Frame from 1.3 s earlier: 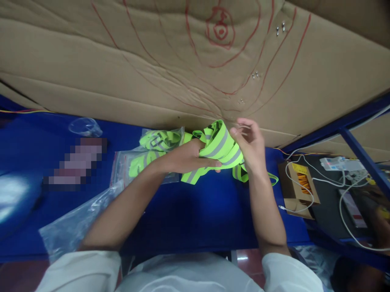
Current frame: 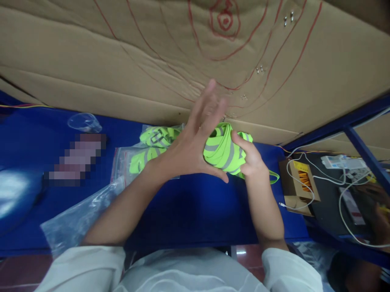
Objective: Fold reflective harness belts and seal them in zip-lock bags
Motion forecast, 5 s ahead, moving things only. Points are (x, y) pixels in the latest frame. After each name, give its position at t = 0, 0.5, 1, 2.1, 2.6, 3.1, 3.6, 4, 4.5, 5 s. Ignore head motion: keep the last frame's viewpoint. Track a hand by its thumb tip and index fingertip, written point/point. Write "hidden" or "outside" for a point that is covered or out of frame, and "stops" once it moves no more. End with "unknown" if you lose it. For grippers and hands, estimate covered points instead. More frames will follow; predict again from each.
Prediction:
neon green reflective harness belt: (223, 148) (232, 157) (214, 183) (191, 194) (204, 184) (209, 185) (216, 209) (225, 195) (220, 187) (212, 196)
clear zip-lock bag: (79, 217) (79, 217) (79, 217) (79, 217) (79, 217) (85, 238) (129, 235) (173, 201) (188, 191) (180, 201)
left hand: (231, 179)/(229, 101) (234, 176)/(240, 143) (208, 200)/(221, 172) (192, 193)/(189, 178) (179, 199)/(177, 180) (131, 246)/(116, 212) (160, 242)/(159, 201) (201, 210)/(208, 181) (210, 211)/(211, 175) (206, 221)/(206, 183)
right hand: (229, 131)/(210, 139) (232, 130)/(218, 131) (210, 152)/(197, 164) (189, 201)/(190, 181) (205, 182)/(210, 172) (209, 183)/(214, 175) (222, 206)/(224, 196) (223, 197)/(235, 188) (220, 185)/(229, 174) (219, 192)/(221, 184)

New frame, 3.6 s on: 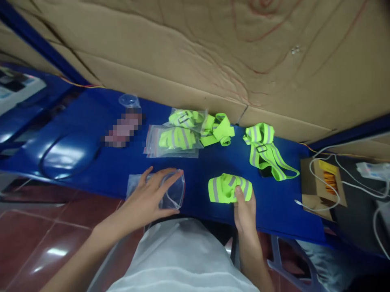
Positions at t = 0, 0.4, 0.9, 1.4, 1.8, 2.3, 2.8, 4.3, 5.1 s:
neon green reflective harness belt: (230, 189) (240, 176) (236, 169) (227, 177) (226, 179) (222, 182) (224, 185) (236, 180) (226, 166)
clear zip-lock bag: (157, 191) (194, 171) (207, 167) (198, 175) (195, 171) (190, 177) (193, 177) (206, 185) (218, 168)
left hand: (179, 205)/(182, 169) (216, 187)/(226, 159) (224, 190)/(230, 157) (219, 197)/(222, 165) (218, 199)/(221, 166) (223, 204)/(221, 167) (223, 202)/(222, 168) (238, 170)/(240, 182) (236, 175)/(238, 155)
right hand: (236, 186)/(238, 180) (239, 177)/(250, 173) (237, 167)/(246, 159) (235, 175)/(237, 168) (224, 188)/(228, 170) (222, 190)/(223, 169) (224, 196)/(222, 176) (237, 178)/(239, 167) (235, 169)/(229, 166)

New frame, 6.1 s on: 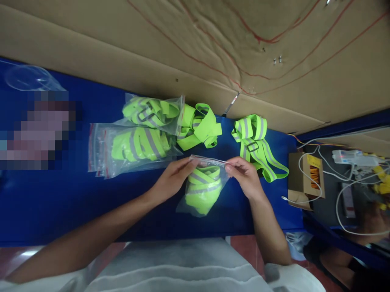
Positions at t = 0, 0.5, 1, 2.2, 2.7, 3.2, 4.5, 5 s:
neon green reflective harness belt: (203, 189) (199, 186) (197, 191) (195, 201) (192, 208) (191, 207) (207, 188) (209, 186)
clear zip-lock bag: (202, 187) (199, 185) (196, 188) (193, 199) (191, 206) (190, 205) (208, 185) (209, 184)
left hand: (202, 163)/(207, 164) (190, 157)/(197, 160) (194, 160)/(196, 166) (203, 172)/(204, 171) (206, 181)/(204, 179) (203, 176)/(206, 176) (198, 179)/(202, 150) (205, 179)/(201, 151)
right hand: (224, 168)/(224, 167) (226, 163)/(225, 167) (219, 169)/(219, 170) (213, 176)/(215, 178) (212, 181)/(213, 183) (212, 179)/(211, 179) unknown

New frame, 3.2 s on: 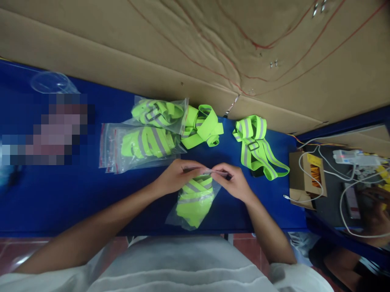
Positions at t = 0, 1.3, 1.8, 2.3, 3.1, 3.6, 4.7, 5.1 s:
neon green reflective harness belt: (195, 200) (210, 182) (211, 182) (164, 126) (142, 128) (142, 128) (131, 121) (134, 127)
clear zip-lock bag: (194, 199) (210, 180) (211, 180) (162, 127) (145, 128) (145, 128) (129, 117) (131, 123)
neon green reflective harness belt: (202, 127) (202, 127) (202, 127) (202, 127) (213, 125) (200, 156) (226, 155) (222, 160)
bagged green harness belt: (148, 143) (148, 143) (148, 143) (148, 143) (148, 143) (148, 143) (140, 133) (133, 139)
left hand: (206, 172)/(209, 172) (201, 174)/(204, 148) (207, 175)/(204, 149) (162, 166)/(178, 151) (191, 184)/(202, 181) (207, 177)/(207, 152) (136, 136)/(127, 99) (135, 139)/(131, 102)

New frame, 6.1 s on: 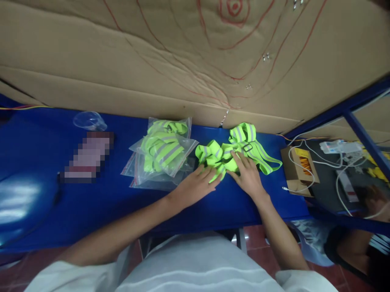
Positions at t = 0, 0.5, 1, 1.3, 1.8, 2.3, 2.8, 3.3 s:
neon green reflective harness belt: (218, 158) (221, 184) (219, 195) (213, 190) (208, 191) (207, 187) (208, 194) (213, 200)
left hand: (210, 188)/(219, 182) (226, 200)/(223, 173) (211, 190)/(216, 171) (204, 198)/(210, 186) (204, 190)/(214, 177) (204, 183)/(211, 172) (217, 184)/(214, 176) (223, 189)/(220, 183)
right hand: (232, 170)/(235, 154) (239, 180)/(236, 175) (238, 200)/(238, 198) (205, 222)/(207, 191) (230, 187)/(228, 173) (225, 184)/(216, 172) (222, 191)/(224, 180) (229, 195)/(229, 180)

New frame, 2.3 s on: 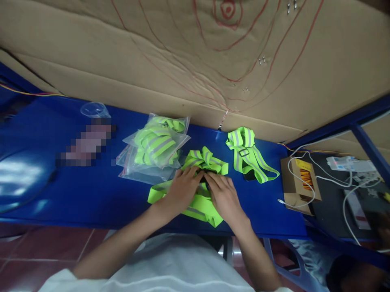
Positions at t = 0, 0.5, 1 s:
neon green reflective harness belt: (195, 187) (196, 193) (198, 200)
left hand: (193, 182)/(202, 172) (206, 185)/(205, 176) (212, 190)/(209, 184)
right hand: (215, 185)/(206, 172) (212, 193)/(216, 182) (217, 198)/(219, 182)

